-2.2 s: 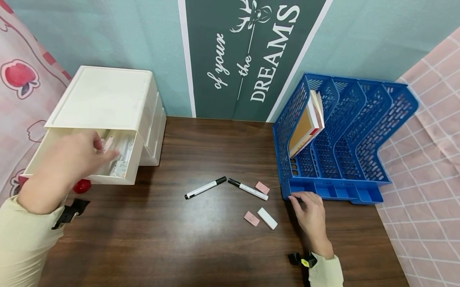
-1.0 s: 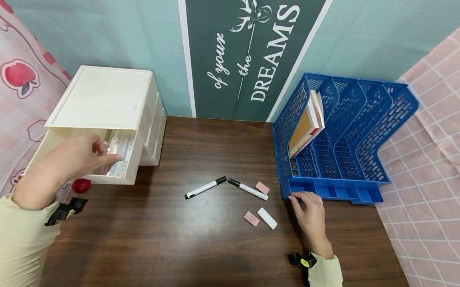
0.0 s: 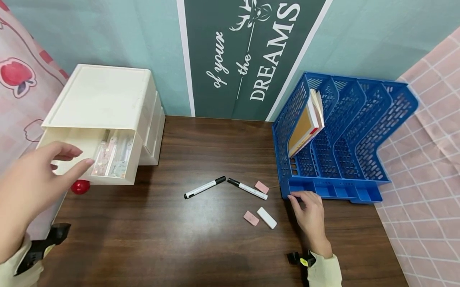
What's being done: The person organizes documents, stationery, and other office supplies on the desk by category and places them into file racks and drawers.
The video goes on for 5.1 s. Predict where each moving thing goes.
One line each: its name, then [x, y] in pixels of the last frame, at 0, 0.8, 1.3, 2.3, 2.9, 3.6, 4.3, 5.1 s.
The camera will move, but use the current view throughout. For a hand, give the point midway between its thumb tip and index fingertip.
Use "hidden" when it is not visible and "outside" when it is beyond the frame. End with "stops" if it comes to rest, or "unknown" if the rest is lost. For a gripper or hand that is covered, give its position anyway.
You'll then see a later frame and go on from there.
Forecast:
white drawer with red knob: [86, 157] [86, 157] [86, 157] [84, 154] [87, 148] [92, 140] [94, 137] [95, 139]
left hand: [84, 158] [69, 188] [81, 190] [77, 181] [83, 167] [92, 147] [97, 138] [95, 141]

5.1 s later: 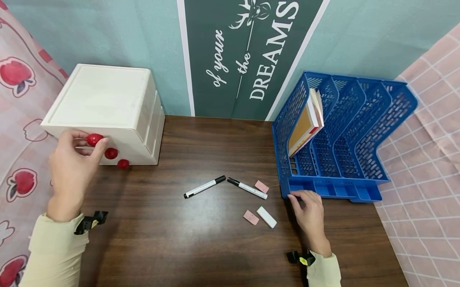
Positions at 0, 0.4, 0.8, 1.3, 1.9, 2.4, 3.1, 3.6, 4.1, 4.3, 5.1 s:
white drawer with red knob: [109, 151] [109, 151] [109, 151] [109, 151] [109, 149] [108, 152] [103, 156] [99, 163] [98, 166] stops
left hand: [95, 137] [95, 149] [100, 155] [107, 149] [111, 149] [109, 154] [100, 170] [91, 188] [91, 193] [92, 195] [95, 197]

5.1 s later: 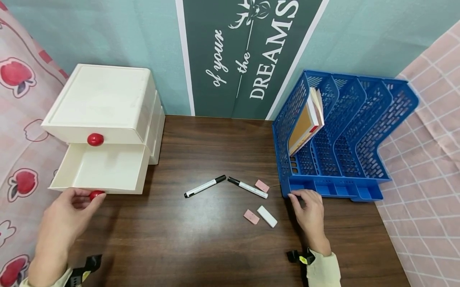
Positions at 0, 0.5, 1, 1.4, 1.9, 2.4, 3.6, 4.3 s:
left hand: [96, 197] [81, 194] [95, 180] [120, 174] [161, 177] [195, 182] [209, 190] [203, 188]

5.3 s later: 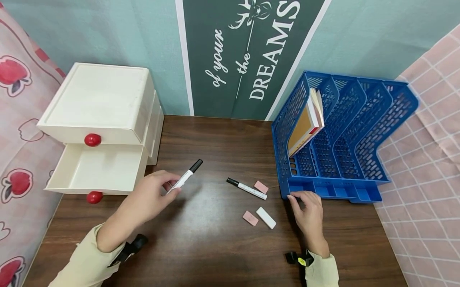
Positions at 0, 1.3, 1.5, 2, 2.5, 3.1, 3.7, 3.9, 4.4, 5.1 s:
white marker with black cap and black end: [183, 180] [112, 172] [113, 170] [117, 166] [129, 165] [135, 169] hidden hidden hidden hidden
left hand: [182, 189] [114, 176] [113, 173] [122, 166] [132, 164] [137, 167] [138, 168] [138, 167] [140, 166] [161, 164]

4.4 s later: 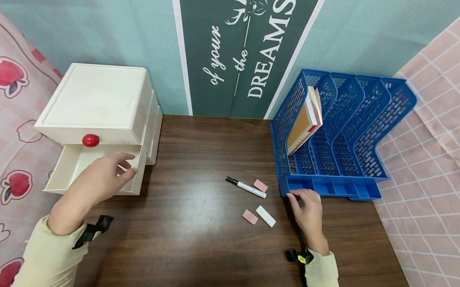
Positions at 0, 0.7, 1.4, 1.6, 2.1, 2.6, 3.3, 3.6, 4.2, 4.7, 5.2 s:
white marker with black cap: [246, 187] [246, 187] [246, 187] [246, 187] [246, 187] [249, 189] [246, 193] [244, 192] [235, 192] [223, 189] [193, 180]
left hand: [136, 165] [157, 163] [203, 171] [219, 178] [245, 189] [253, 192] [250, 193] [248, 193] [241, 193] [227, 191] [197, 181]

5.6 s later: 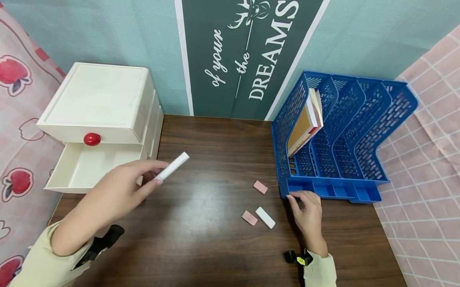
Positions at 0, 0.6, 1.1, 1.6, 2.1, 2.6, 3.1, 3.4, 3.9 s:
white marker with black cap: [163, 175] [120, 177] [107, 176] [113, 169] [115, 161] [128, 168] [131, 169] stops
left hand: [168, 176] [124, 175] [113, 170] [118, 164] [121, 157] [132, 163] stops

